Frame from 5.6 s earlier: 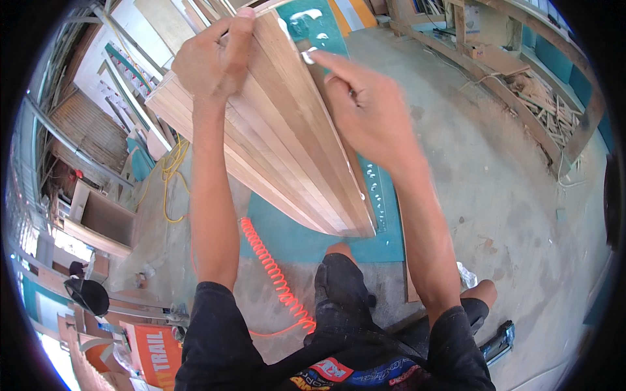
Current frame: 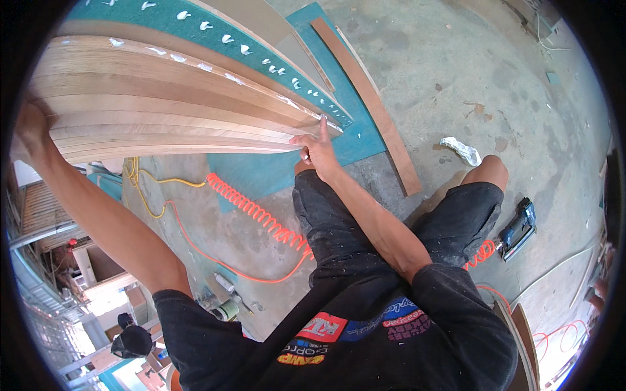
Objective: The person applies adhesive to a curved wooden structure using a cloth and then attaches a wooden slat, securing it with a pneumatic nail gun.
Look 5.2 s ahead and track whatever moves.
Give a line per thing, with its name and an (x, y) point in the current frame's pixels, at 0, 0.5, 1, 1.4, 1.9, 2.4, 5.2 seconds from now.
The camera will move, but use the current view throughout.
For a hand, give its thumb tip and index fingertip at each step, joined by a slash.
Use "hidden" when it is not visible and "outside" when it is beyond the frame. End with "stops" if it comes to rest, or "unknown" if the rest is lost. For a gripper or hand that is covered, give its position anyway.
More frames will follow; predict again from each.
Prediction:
long brown wooden slat: (373, 99) (373, 99) (373, 99) (373, 99) (373, 99) (373, 99) (382, 83)
right hand: (297, 140)/(324, 121) (279, 139)/(304, 109) (243, 130)/(271, 89) (235, 135)/(252, 87) (298, 109)/(274, 73) (276, 19)/(172, 11) (407, 152)/(401, 140)

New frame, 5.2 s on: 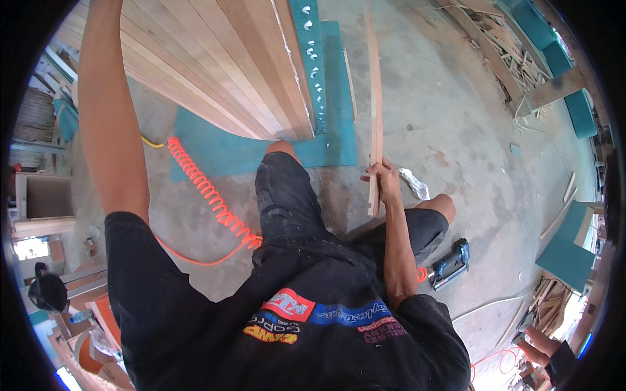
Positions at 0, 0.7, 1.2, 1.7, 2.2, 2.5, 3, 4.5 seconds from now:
long brown wooden slat: (377, 103) (438, 85) (355, 38) outside outside outside outside (282, 25)
right hand: (372, 168)/(368, 158) (375, 163)/(381, 127) (331, 135)/(348, 112) (338, 126)/(359, 111) (318, 144)/(332, 128) (323, 143)/(336, 131) (319, 127)/(339, 110) (308, 130)/(332, 110)

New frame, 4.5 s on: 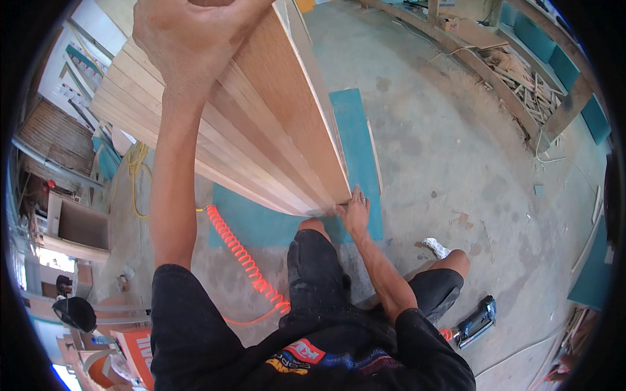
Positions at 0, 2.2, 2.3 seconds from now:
long brown wooden slat: (303, 112) (287, 99) (283, 104)
left hand: outside (266, 5)/outside (261, 7)/outside
right hand: (337, 207)/(359, 187) (325, 178)/(347, 153) (323, 184)/(345, 156)

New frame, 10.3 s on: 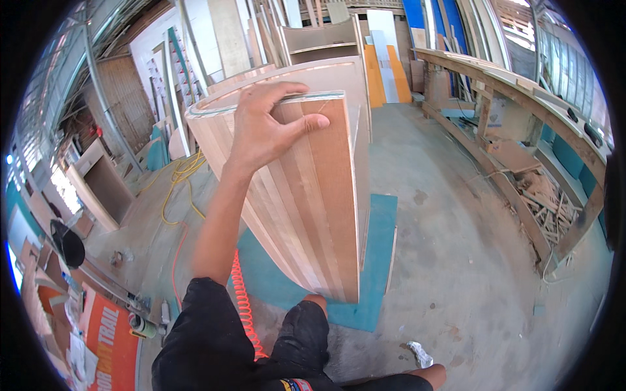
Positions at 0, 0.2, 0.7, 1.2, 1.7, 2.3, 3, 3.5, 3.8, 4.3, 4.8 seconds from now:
long brown wooden slat: (338, 200) (337, 201) (341, 203) (341, 203) (343, 203) (338, 210) (348, 209) (363, 204) (369, 206) (361, 214) (359, 216)
left hand: (320, 120)/(305, 89) (316, 119)/(307, 95) (316, 114)/(307, 96) (311, 114)/(305, 95) (320, 112)/(309, 96) (319, 99)/(317, 102) (318, 92)/(316, 95) (340, 101)/(324, 92) (365, 121)/(331, 98) (361, 122)/(332, 101) (360, 123)/(331, 100)
right hand: outside outside outside outside (428, 332)/(437, 325) (353, 311)/(362, 302) (372, 206)/(369, 188) (379, 207)/(372, 193) (387, 207)/(375, 197) (363, 259)/(370, 250) (360, 267)/(366, 257)

